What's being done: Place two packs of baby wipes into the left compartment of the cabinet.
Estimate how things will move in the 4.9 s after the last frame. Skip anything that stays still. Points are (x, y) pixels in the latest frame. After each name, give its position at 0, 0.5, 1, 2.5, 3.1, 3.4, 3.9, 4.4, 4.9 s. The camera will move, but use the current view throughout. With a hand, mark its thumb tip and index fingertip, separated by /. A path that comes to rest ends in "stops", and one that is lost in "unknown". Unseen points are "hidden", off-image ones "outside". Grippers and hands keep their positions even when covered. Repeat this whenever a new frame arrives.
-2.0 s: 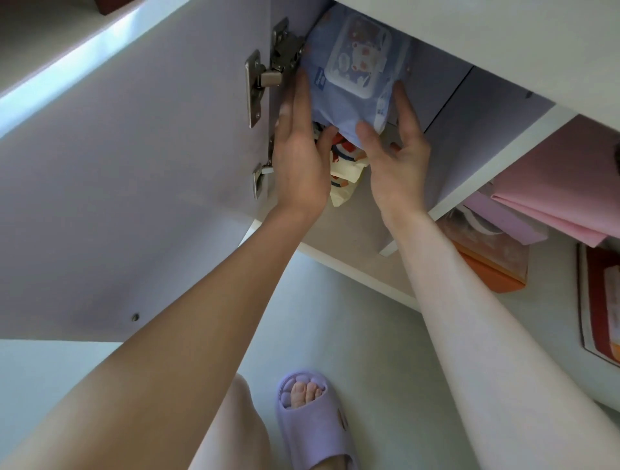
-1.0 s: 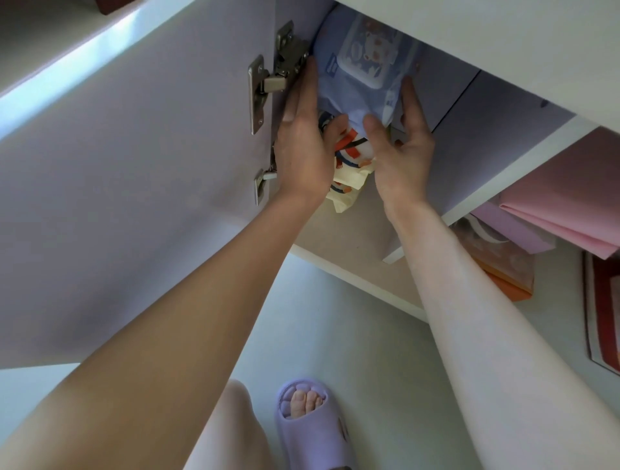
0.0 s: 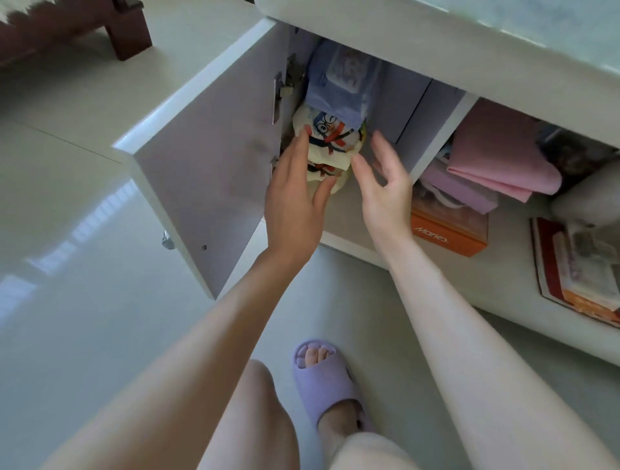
white cabinet door with metal knob: (215, 160) (215, 160) (215, 160) (336, 183) (356, 158) (356, 149) (358, 146) (359, 147) (362, 137)
left hand: (331, 172)/(302, 128) (316, 226)/(288, 181) (259, 304)/(227, 271) (351, 261)/(331, 259) (403, 224)/(380, 217) (412, 207)/(389, 203) (415, 200)/(395, 198) (414, 200)/(392, 196) (439, 215)/(418, 191)
right hand: (354, 156)/(375, 131) (336, 200)/(347, 173) (276, 255)/(282, 220) (376, 223)/(366, 205) (421, 185)/(453, 153) (429, 163)/(454, 140) (430, 155)/(451, 137) (429, 155)/(448, 138) (479, 192)/(480, 186)

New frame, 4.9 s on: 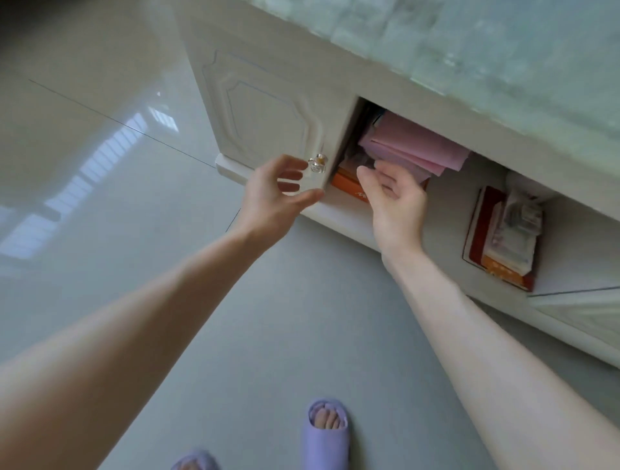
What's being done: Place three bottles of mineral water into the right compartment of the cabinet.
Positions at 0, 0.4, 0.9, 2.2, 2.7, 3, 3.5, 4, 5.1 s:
left hand: (322, 190)/(309, 168) (557, 116)/(458, 46) unknown
right hand: (359, 171)/(372, 164) outside unknown

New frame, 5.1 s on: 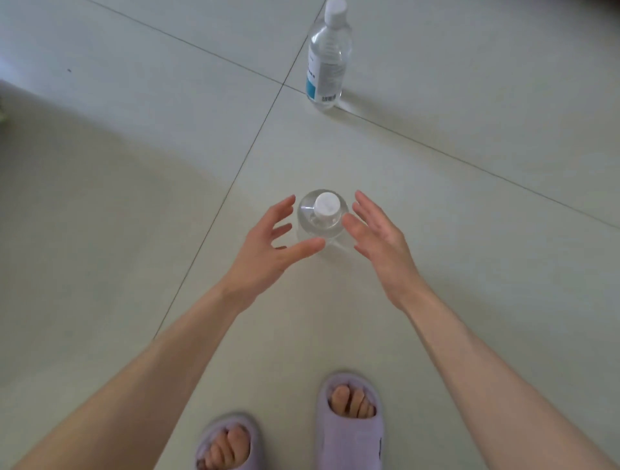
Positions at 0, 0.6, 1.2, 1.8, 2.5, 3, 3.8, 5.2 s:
clear unlabeled water bottle: (322, 215) (326, 201) hidden hidden hidden hidden hidden outside
left hand: (324, 239)/(298, 191) (332, 215)/(324, 176) unknown
right hand: (342, 214)/(352, 186) (347, 172)/(334, 162) unknown

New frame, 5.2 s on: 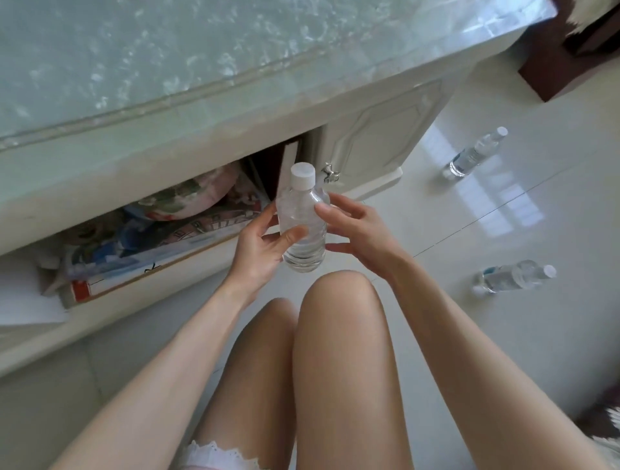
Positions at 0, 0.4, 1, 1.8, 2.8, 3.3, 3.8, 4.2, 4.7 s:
clear unlabeled water bottle: (303, 221) (283, 225) (286, 234) (391, 252) (426, 231) (392, 196) (368, 140) (357, 115) (337, 90)
white cabinet door with metal knob: (383, 141) (383, 141) (385, 133) (467, 160) (490, 157) (471, 157) stops
left hand: (307, 223)/(297, 194) (285, 222)/(277, 194) (286, 228)/(278, 199) (382, 239)/(382, 217) (417, 224)/(414, 200) (388, 192)/(380, 169) (364, 145)/(348, 127) (353, 117)/(338, 104) (329, 100)/(319, 99)
right hand: (313, 204)/(309, 193) (327, 185)/(334, 179) (330, 190)/(342, 189) (445, 240)/(457, 226) (476, 232)/(487, 247) (403, 192)/(401, 183) (374, 138)/(367, 135) (357, 118)/(355, 116) (340, 94)/(339, 92)

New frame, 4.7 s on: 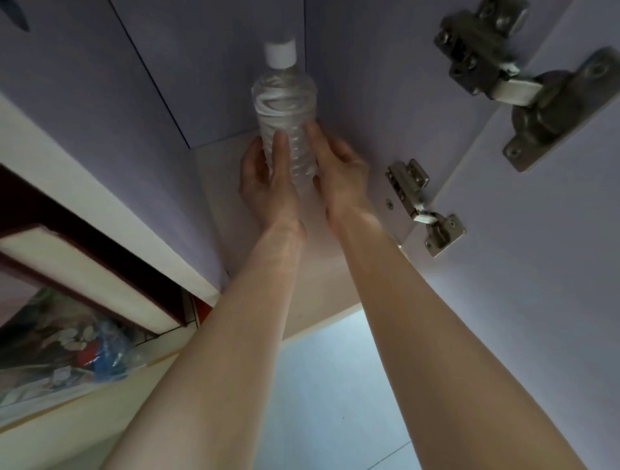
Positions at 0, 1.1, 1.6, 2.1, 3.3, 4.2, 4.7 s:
clear unlabeled water bottle: (286, 116) (281, 99) stops
clear water bottle with white and blue label: outside outside outside outside outside outside (412, 397)
left hand: (284, 140)/(272, 140) (309, 191)/(294, 182) (441, 426)/(426, 376) outside outside unknown
right hand: (301, 128)/(307, 129) (337, 204)/(345, 201) outside/(525, 442) outside outside unknown

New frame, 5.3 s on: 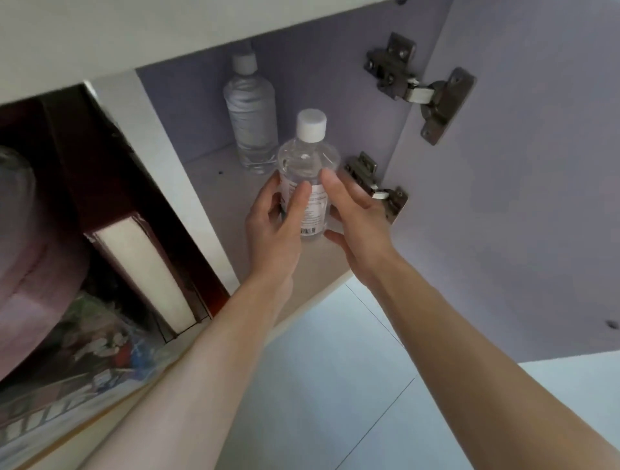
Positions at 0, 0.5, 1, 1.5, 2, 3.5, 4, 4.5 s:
clear water bottle with white and blue label: (308, 178) (287, 144) (278, 130) (278, 136) (278, 136) hidden hidden hidden
left hand: (306, 181)/(295, 164) (283, 153)/(276, 149) (274, 141)/(270, 139) (298, 183)/(275, 181) (527, 404)/(487, 347) outside (597, 62)/(550, 84) (501, 150)/(467, 166)
right hand: (317, 174)/(314, 172) (294, 138)/(294, 136) (285, 126)/(282, 128) (327, 169)/(333, 172) (616, 419)/(570, 377) outside outside/(604, 78) (511, 147)/(495, 159)

